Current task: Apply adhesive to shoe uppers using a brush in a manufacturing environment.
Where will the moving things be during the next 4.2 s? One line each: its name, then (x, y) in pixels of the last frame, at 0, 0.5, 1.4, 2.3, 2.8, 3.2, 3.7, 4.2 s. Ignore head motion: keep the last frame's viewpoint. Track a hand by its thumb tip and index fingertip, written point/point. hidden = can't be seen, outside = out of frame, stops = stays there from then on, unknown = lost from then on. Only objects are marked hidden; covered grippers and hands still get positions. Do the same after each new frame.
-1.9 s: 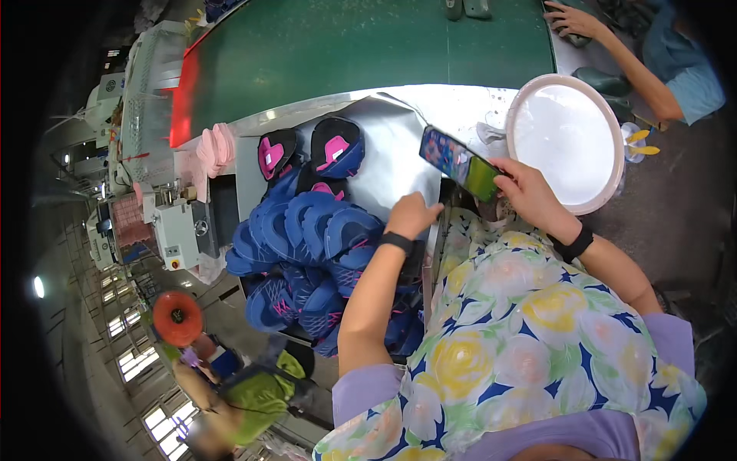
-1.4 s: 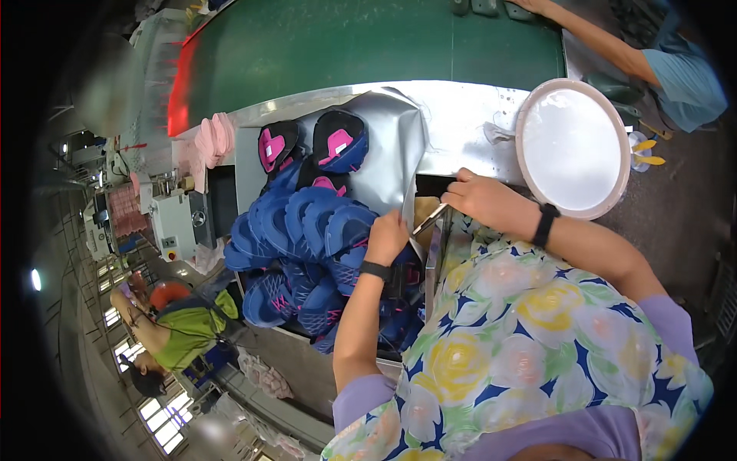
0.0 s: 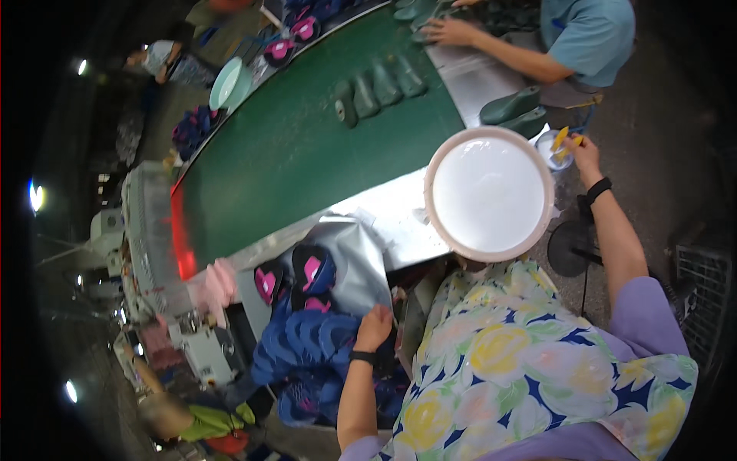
yellow-handled glue brush: (567, 149) (567, 130) (560, 147) (577, 145) (563, 144) (563, 164) (457, 213) (491, 169)
blue and pink shoe upper: (313, 270) (313, 270) (313, 270) (307, 262) (351, 260) (328, 252) (351, 240) (384, 234)
left hand: (390, 313)/(385, 312) (400, 304)/(397, 299) (349, 336)/(346, 333) (307, 276)/(309, 266) (359, 281)/(335, 260) (318, 261)/(306, 246) (323, 247)/(321, 235) (344, 222)/(344, 207)
right hand: (564, 136)/(568, 135) (564, 129)/(574, 130) (566, 147)/(566, 144) (589, 138)/(586, 139) (557, 145)/(558, 139) (570, 158)/(571, 150) (451, 225)/(460, 211) (484, 177)/(492, 164)

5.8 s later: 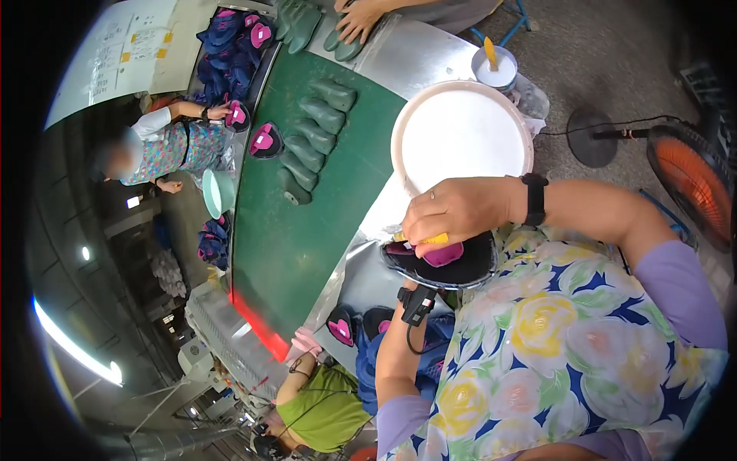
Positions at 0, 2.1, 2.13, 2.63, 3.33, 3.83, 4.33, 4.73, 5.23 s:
yellow-handled glue brush: (424, 239) (446, 177) (444, 182) (436, 225) (423, 193) (469, 173) (455, 156) (453, 187) (484, 173)
blue and pink shoe upper: (441, 258) (378, 224) (374, 223) (362, 228) (364, 226) (320, 253) (303, 263) stops
left hand: (411, 227)/(430, 214) (364, 232)/(361, 218) (361, 233)/(358, 218) (367, 247)/(353, 233) (360, 249)/(352, 238) (330, 258)/(326, 253) (336, 308)/(331, 306) (409, 334)/(401, 326) (368, 292)/(354, 276)
right hand: (427, 247)/(423, 234) (441, 190)/(446, 176) (440, 196)/(445, 180) (434, 230)/(439, 213) (405, 192)/(429, 184) (461, 156)/(471, 158) (442, 137)/(449, 144) (440, 161)/(448, 166) (479, 148)/(486, 156)

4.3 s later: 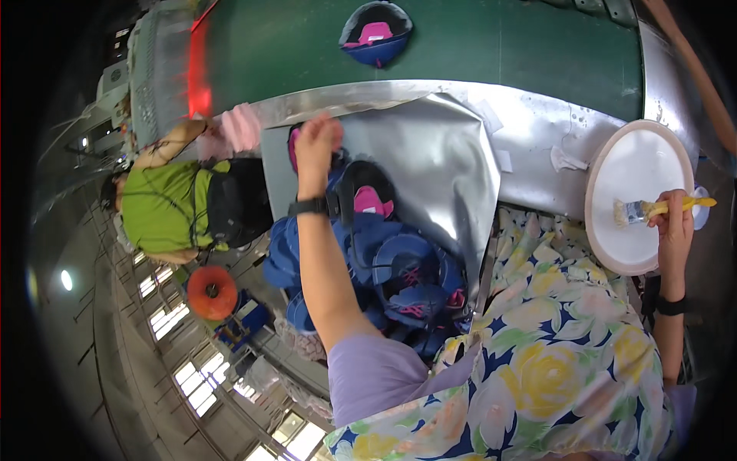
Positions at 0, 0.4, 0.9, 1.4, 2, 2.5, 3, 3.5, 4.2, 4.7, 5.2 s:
yellow-handled glue brush: (659, 209) (642, 224) (650, 240) (648, 216) (631, 206) (666, 203) (671, 213) (672, 229) (628, 248) (640, 223) (646, 222)
blue and pink shoe upper: hidden hidden (437, 156) (424, 157) (412, 154) (500, 155) (548, 119) (547, 113) (547, 213) (572, 211) (571, 218)
blue and pink shoe upper: hidden hidden (430, 133) (452, 133) stops
left hand: (338, 127)/(329, 117) (401, 235)/(401, 219) (411, 152)/(421, 121) (425, 206)/(415, 165) (402, 169)/(392, 135) (476, 112)/(457, 71) (528, 119)/(535, 84) (538, 135)/(535, 88) (567, 184)/(575, 197) (586, 197)/(595, 212) (595, 194)/(598, 203)
right hand: (675, 196)/(665, 197) (666, 209)/(657, 211) (671, 233)/(660, 234) (650, 217)/(653, 212) (623, 209)/(633, 203) (660, 210)/(664, 201) (672, 211)/(670, 212) (672, 233)/(672, 224) (630, 249)/(639, 246) (640, 232)/(646, 223) (645, 233)/(650, 223)

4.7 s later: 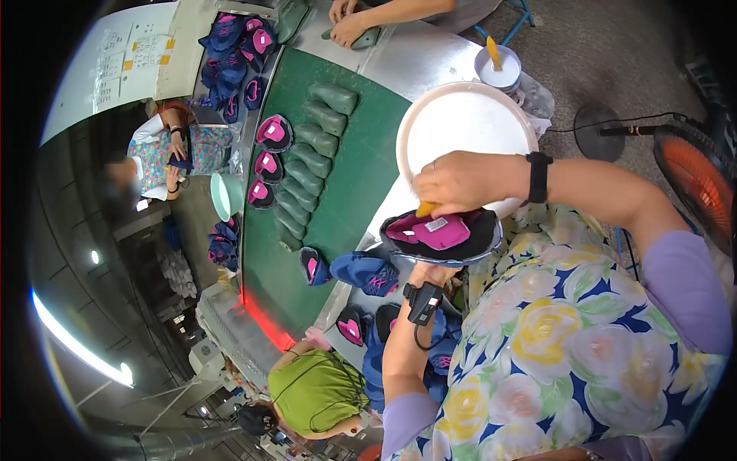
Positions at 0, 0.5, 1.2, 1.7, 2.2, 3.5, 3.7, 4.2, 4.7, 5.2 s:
yellow-handled glue brush: (425, 210) (430, 201) (422, 159) (412, 148) (408, 186) (425, 156) (437, 157) (431, 161) (443, 144) (440, 159)
blue and pink shoe upper: (441, 236) (443, 240) (420, 217) (424, 220) (416, 225) (412, 209) (401, 217) (407, 237) (423, 230) (415, 232)
left hand: (431, 223)/(454, 215) (429, 216)/(449, 209) (429, 221)/(437, 221) (432, 231)/(438, 233) (419, 230)/(426, 230) (411, 218)/(419, 215) (405, 219)/(409, 212) (379, 218)/(383, 205) (379, 215)/(376, 196) (373, 217)/(362, 194)
right hand: (434, 210)/(436, 197) (440, 203)/(442, 189) (422, 181)/(430, 166) (404, 167)/(410, 149) (410, 204)/(410, 182) (426, 174)/(430, 155) (435, 175)/(439, 158) (429, 178)/(433, 162) (435, 167)/(441, 150) (442, 175)/(445, 159)

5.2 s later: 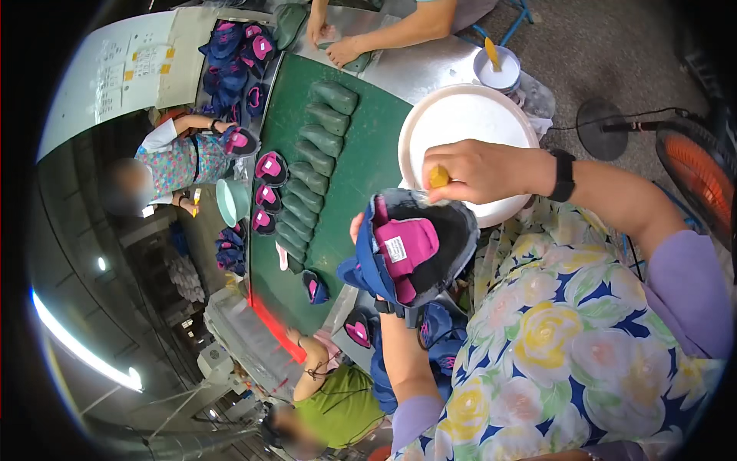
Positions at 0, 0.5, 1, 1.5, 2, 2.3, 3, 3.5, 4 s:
yellow-handled glue brush: (435, 183) (451, 212) (481, 169) (460, 154) (472, 155) (463, 181) (419, 165) (434, 169) (431, 180)
blue and pink shoe upper: (415, 248) (376, 227) (340, 256) (324, 275) (314, 284) stops
blue and pink shoe upper: (358, 277) (358, 277) (358, 277) (358, 277) (358, 277) (370, 292) (406, 256) (385, 220) (374, 223)
left hand: (373, 235)/(362, 212) (339, 238)/(320, 222) (341, 273)/(329, 273) (335, 288)/(330, 292) (398, 294)/(384, 271) (372, 317)/(364, 299) (373, 245)/(374, 224) (377, 220)/(349, 209) (367, 222)/(345, 205)
right hand: (437, 199)/(440, 183) (451, 223)/(451, 211) (485, 163)/(482, 158) (455, 143)/(458, 142) (467, 149)/(470, 148) (458, 181)/(462, 172) (418, 178)/(424, 167) (422, 173)/(439, 166) (423, 185)/(435, 176)

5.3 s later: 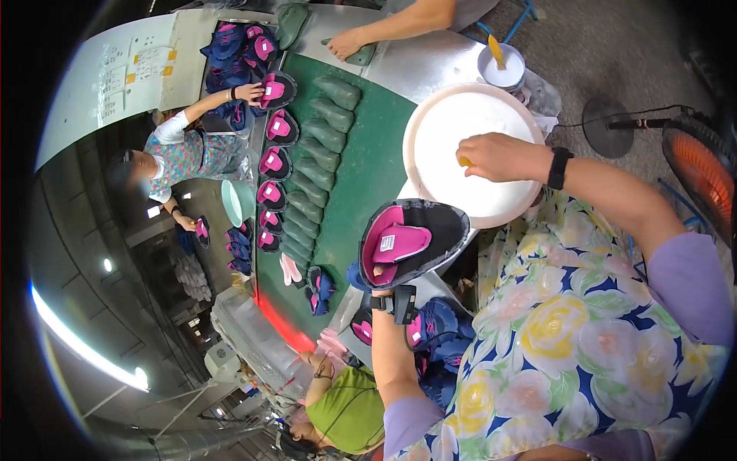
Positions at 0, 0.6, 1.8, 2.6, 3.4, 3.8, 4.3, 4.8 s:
yellow-handled glue brush: (465, 161) (438, 163) (475, 159) (479, 145) (433, 157) (438, 155) (441, 174) (424, 232)
blue and pink shoe upper: (412, 242) (416, 237) (330, 272) (319, 278) stops
blue and pink shoe upper: (357, 277) (357, 277) (357, 277) (367, 271) (404, 248) (384, 215) (380, 217) (438, 249)
left hand: (377, 239)/(354, 217) (373, 238)/(354, 215) (339, 282)/(328, 281) (394, 285)/(384, 267) (358, 260)/(338, 247) (376, 224)/(342, 213) (363, 224)/(352, 209) (370, 217)/(361, 200)
right hand: (466, 174)/(468, 162) (439, 178)/(444, 169) (477, 151)/(474, 147) (473, 139)/(476, 137) (438, 170)/(444, 160) (425, 158)/(444, 152) (430, 185)/(441, 173) (421, 247)/(418, 234)

